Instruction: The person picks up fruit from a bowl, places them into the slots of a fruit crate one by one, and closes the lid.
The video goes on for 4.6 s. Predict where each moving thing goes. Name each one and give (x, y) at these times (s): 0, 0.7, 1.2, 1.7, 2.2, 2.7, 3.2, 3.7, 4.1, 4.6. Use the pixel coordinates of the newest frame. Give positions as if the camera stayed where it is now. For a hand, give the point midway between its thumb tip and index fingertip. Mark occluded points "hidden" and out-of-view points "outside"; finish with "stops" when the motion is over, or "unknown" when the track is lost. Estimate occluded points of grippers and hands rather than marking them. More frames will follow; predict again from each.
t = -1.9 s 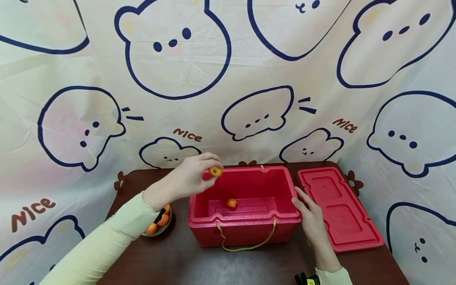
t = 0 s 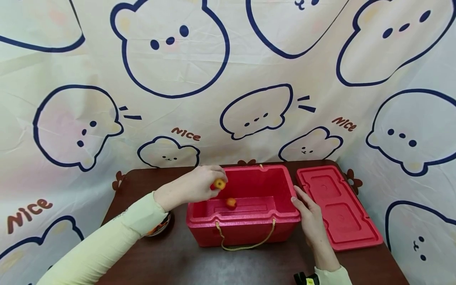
yellow-orange small fruit: (220, 184) (224, 199) (227, 211) stops
left hand: (218, 188) (218, 188) (216, 189) (203, 179) (162, 168) (140, 189) (145, 204) (150, 214) (150, 219) (150, 224)

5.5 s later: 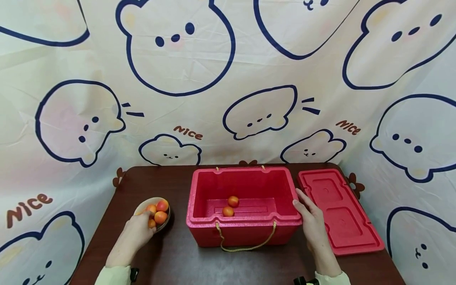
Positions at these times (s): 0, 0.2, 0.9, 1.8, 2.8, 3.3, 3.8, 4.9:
orange small fruit: (141, 219) (141, 218) (143, 218) (145, 206) (141, 193) (144, 189) (147, 182) (156, 174)
left hand: (151, 224) (150, 226) (147, 221) (143, 206) (140, 194) (143, 191) (146, 183) (154, 174)

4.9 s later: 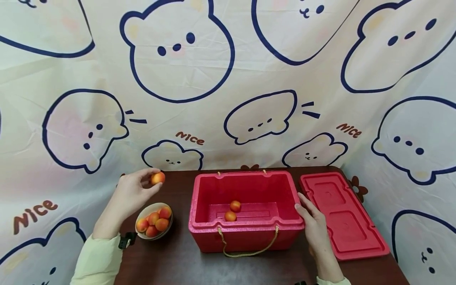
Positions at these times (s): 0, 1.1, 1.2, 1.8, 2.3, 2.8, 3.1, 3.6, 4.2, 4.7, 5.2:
orange small fruit: (158, 179) (173, 171) (174, 170) (186, 165) (196, 167) (203, 171) (207, 172) (212, 175) (222, 180) (225, 184) (226, 188)
left hand: (156, 179) (173, 172) (175, 171) (188, 167) (199, 169) (207, 173) (212, 175) (217, 179) (224, 183) (227, 185) (229, 189)

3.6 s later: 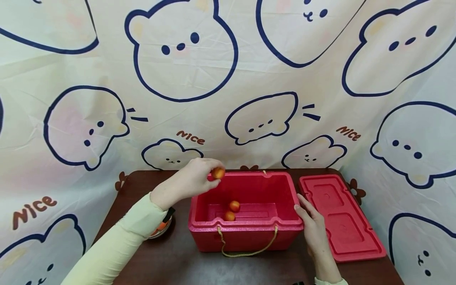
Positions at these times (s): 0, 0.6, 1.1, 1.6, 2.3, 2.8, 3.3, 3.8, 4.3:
orange small fruit: (218, 173) (227, 179) (229, 183) (231, 186) (247, 215) stops
left hand: (218, 178) (224, 183) (228, 185) (229, 189) (229, 191) (225, 192) (203, 171) (164, 164) (143, 184)

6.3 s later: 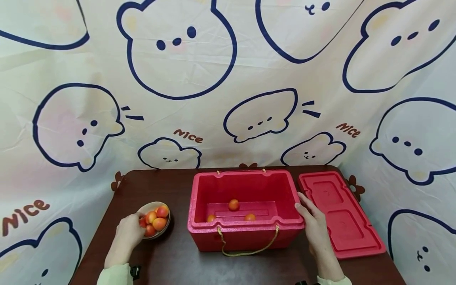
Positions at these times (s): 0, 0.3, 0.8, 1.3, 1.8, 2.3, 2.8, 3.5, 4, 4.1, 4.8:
red-orange small fruit: (142, 222) (142, 223) (141, 223) (141, 222) (140, 219) (141, 211) (141, 208) (148, 187) (154, 177) (155, 177) (169, 169)
left hand: (140, 224) (141, 223) (140, 221) (140, 219) (139, 217) (140, 209) (140, 205) (147, 184) (154, 176) (155, 175) (169, 167)

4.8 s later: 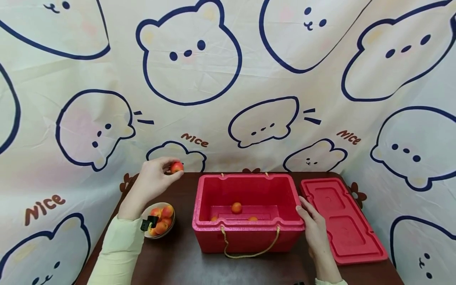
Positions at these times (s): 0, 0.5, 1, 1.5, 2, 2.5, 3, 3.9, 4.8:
red-orange small fruit: (177, 168) (189, 164) (203, 165) (215, 166) (221, 171) (225, 174) (231, 179) (236, 183) (245, 213)
left hand: (177, 167) (189, 167) (202, 168) (213, 171) (219, 176) (223, 180) (228, 185) (233, 189) (232, 190)

